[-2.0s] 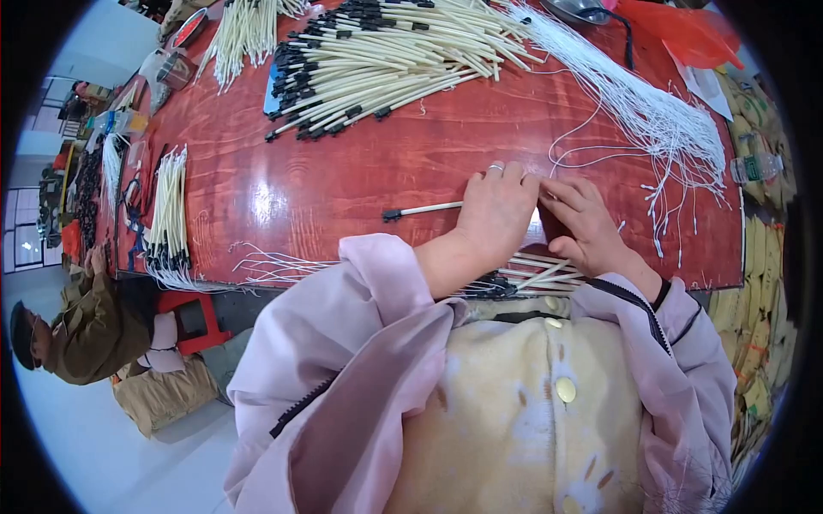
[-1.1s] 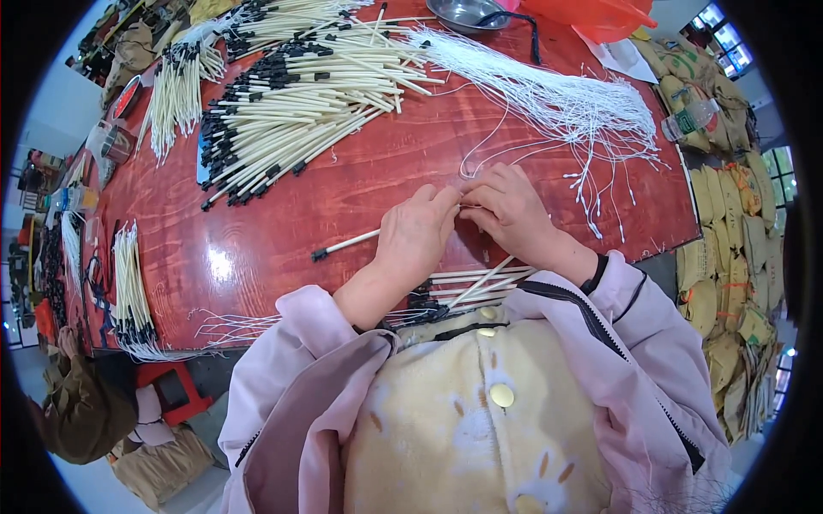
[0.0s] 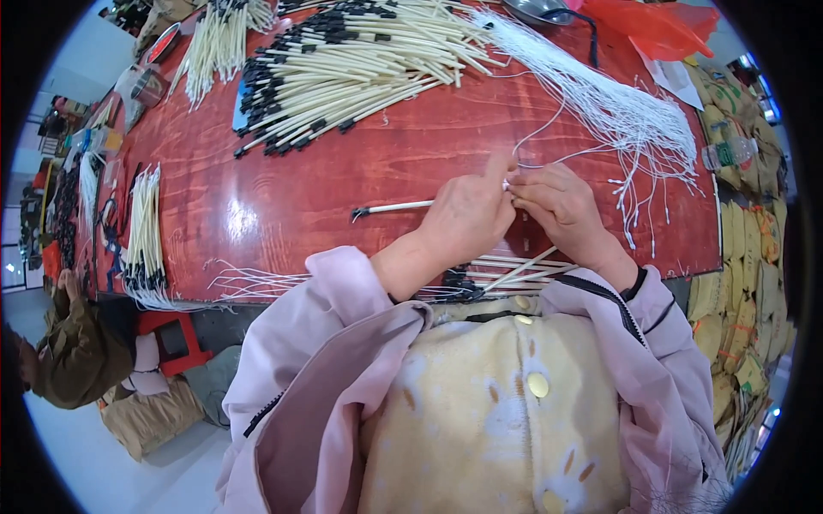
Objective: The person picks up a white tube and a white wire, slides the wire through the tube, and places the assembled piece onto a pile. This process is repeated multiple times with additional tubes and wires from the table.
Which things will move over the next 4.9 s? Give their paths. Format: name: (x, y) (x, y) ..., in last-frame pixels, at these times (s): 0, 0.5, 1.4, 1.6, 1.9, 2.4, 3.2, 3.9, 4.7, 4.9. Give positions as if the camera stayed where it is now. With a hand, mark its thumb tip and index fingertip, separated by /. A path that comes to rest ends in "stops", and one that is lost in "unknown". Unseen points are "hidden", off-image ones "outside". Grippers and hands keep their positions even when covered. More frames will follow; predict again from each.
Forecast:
white tube with black tip: (432, 203) (449, 182) (510, 215) (532, 247) (532, 247) (532, 247) (532, 247) (532, 247) hidden hidden
thin white wire: (507, 188) (461, 197) (372, 219) (348, 275) (306, 278) hidden hidden hidden hidden hidden
white tube with black tip: hidden hidden hidden hidden hidden hidden hidden hidden (323, 105) (298, 171)
thin white wire: (522, 163) (522, 163) (522, 163) (522, 163) (522, 163) (540, 139) (498, 168) (483, 180) stops
left hand: (506, 196)/(506, 174) (373, 213)/(356, 175) (206, 230)/(198, 216) (199, 271)/(190, 258) (420, 250)/(421, 228) (517, 180)/(518, 166) (381, 177)/(370, 184) (362, 138)/(350, 130) (377, 121)/(389, 110) (367, 159)/(371, 145)
right hand: (519, 204)/(517, 196) (528, 199)/(528, 191) (574, 227)/(575, 220) (586, 251)/(584, 227) (568, 226)/(567, 183) (548, 215)/(554, 173) (561, 207)/(567, 153) (550, 230)/(554, 171) (550, 217)/(556, 165) (551, 214)/(557, 164)

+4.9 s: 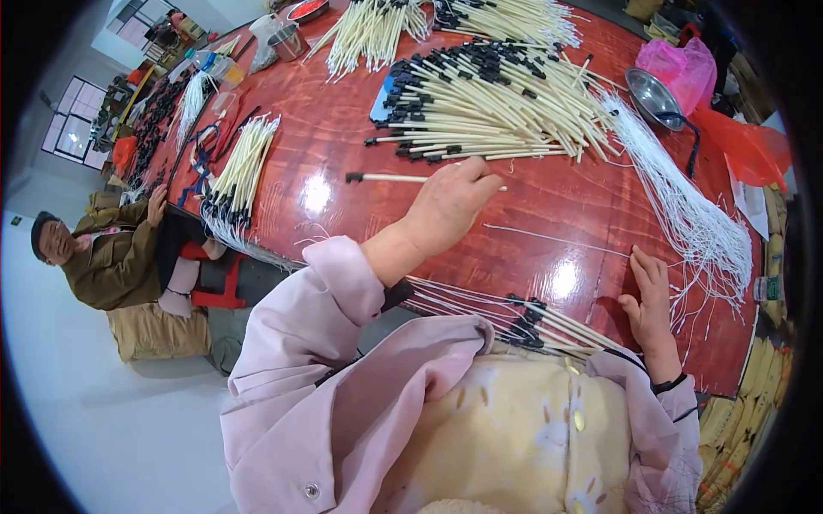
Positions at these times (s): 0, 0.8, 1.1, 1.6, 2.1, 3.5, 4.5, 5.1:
white tube with black tip: (424, 180) (405, 221) (405, 217) (411, 214) (523, 224) (580, 271) (576, 313) (576, 313)
thin white wire: (572, 244) (571, 236) (570, 236) (569, 235) (589, 224) (428, 234) (402, 269) (402, 269)
left hand: (487, 194)/(495, 184) (456, 216)/(460, 210) (458, 211)/(461, 206) (465, 213)/(467, 209) (567, 257)/(570, 244) (305, 213)/(301, 207) (540, 338)/(540, 305) (547, 335)/(539, 305)
right hand: (615, 297)/(633, 255) (603, 299)/(632, 254) (600, 301)/(631, 252) (601, 301)/(631, 253) (576, 293)/(596, 227) (629, 288)/(634, 285) (633, 196)/(637, 160) (635, 215)/(639, 192)

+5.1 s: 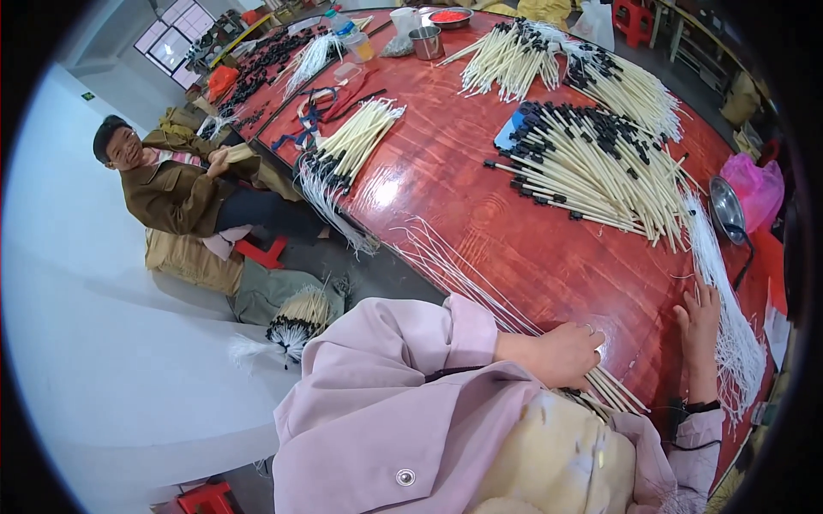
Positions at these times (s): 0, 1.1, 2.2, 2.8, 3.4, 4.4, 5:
white tube with black tip: hidden hidden hidden hidden hidden (632, 208) (505, 258)
thin white wire: hidden (687, 277) (659, 328) (638, 329) (616, 333) stops
left hand: (579, 391)/(582, 362) (685, 268)/(687, 265) (629, 311)/(629, 308) (591, 282)/(585, 278) (595, 268)/(593, 251) (636, 221)/(641, 220) (531, 272)/(537, 269)
right hand: (681, 312)/(692, 293) (658, 371)/(678, 349) (665, 375)/(689, 350) (638, 392)/(662, 354) (647, 394)/(665, 363) (655, 386)/(666, 360) (653, 383)/(664, 358)

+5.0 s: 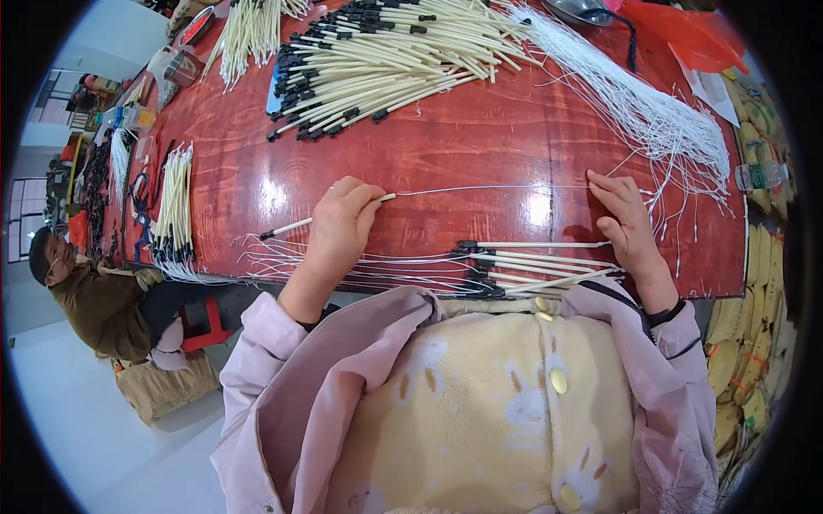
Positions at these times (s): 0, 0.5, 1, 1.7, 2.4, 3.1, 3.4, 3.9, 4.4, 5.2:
white tube with black tip: (327, 216) (330, 213) (459, 180) (460, 177) (460, 173) (555, 235) stops
thin white wire: (514, 185) (515, 185) (561, 161) (524, 180) (520, 181) (417, 217) stops
thin white wire: hidden hidden hidden hidden hidden hidden (585, 104) (577, 145) (541, 160) (516, 167)
left hand: (374, 202)/(379, 194) (383, 199)/(388, 191) (511, 205)/(514, 196) (388, 181)/(391, 171) (389, 173)/(388, 170) (234, 251)/(220, 237) (469, 134)/(465, 119) (546, 145)/(548, 138) (487, 164)/(483, 159) (496, 75)/(481, 67)
right hand: (595, 222)/(594, 184) (593, 223)/(594, 184) (541, 241)/(543, 178) (527, 189)/(531, 183) (528, 186)/(531, 181) (613, 241)/(613, 221) (590, 150)/(593, 113) (603, 182)/(608, 139) (568, 212)/(577, 154) (574, 215)/(579, 162)

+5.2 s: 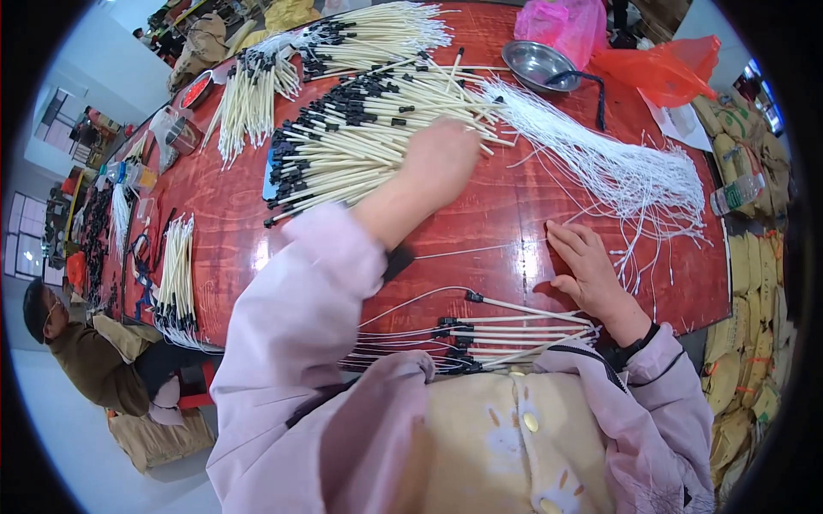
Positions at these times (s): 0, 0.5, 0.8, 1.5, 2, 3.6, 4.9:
white tube with black tip: hidden (489, 119) (465, 171) (323, 276) (342, 269) (458, 240) (527, 279)
thin white wire: (495, 248) (509, 244) (508, 245) (492, 246) (494, 246) (397, 254) (377, 295)
left hand: (475, 162)/(461, 154) (523, 139)/(519, 135) (511, 189)/(514, 182) (361, 264)/(362, 258) (386, 263)/(385, 258) (397, 255)/(388, 249) (226, 291)/(219, 298)
right hand: (550, 288)/(555, 235) (558, 279)/(563, 235) (551, 277)/(554, 231) (551, 281)/(558, 233) (548, 282)/(556, 234) (515, 244)/(519, 244) (589, 289)/(597, 283)

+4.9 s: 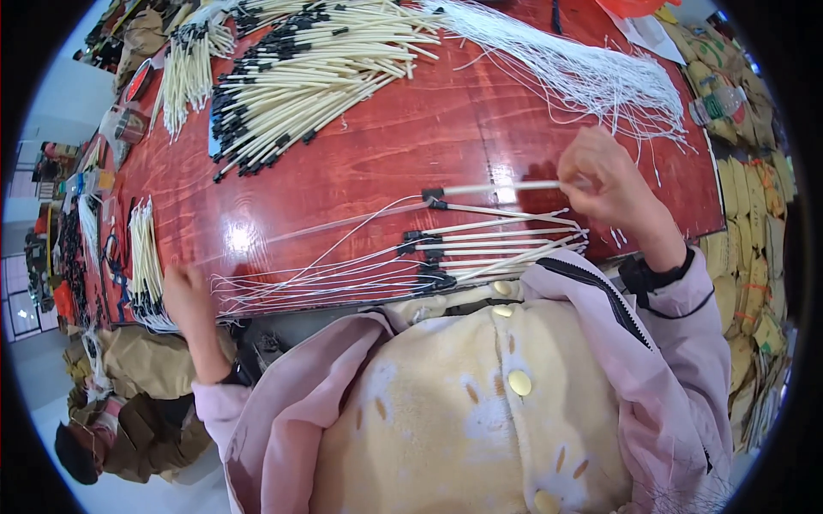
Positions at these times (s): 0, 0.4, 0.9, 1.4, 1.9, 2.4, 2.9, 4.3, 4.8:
white tube with black tip: (495, 188) (502, 220) stops
thin white wire: (328, 225) (370, 234) stops
white tube with black tip: hidden hidden hidden hidden hidden (388, 17) (405, 28) (290, 234) (290, 234)
thin white wire: hidden hidden (505, 94) (507, 137) (454, 167) (448, 176) (450, 175) (450, 155) (451, 159)
left hand: (190, 266)/(185, 275) (359, 230)/(342, 199) (455, 212)/(454, 181) (475, 135)/(475, 124) (363, 188)/(352, 184) (414, 25)/(408, 22) (433, 34)/(437, 28) (309, 226)/(314, 213) (309, 226)/(314, 213)
right hand: (565, 187)/(572, 178) (547, 186)/(545, 142) (515, 153)/(531, 110) (530, 206)/(532, 148) (535, 202)/(534, 147) (537, 201)/(532, 151) (537, 199)/(532, 152) (533, 193)/(535, 147) (533, 195)/(535, 146)

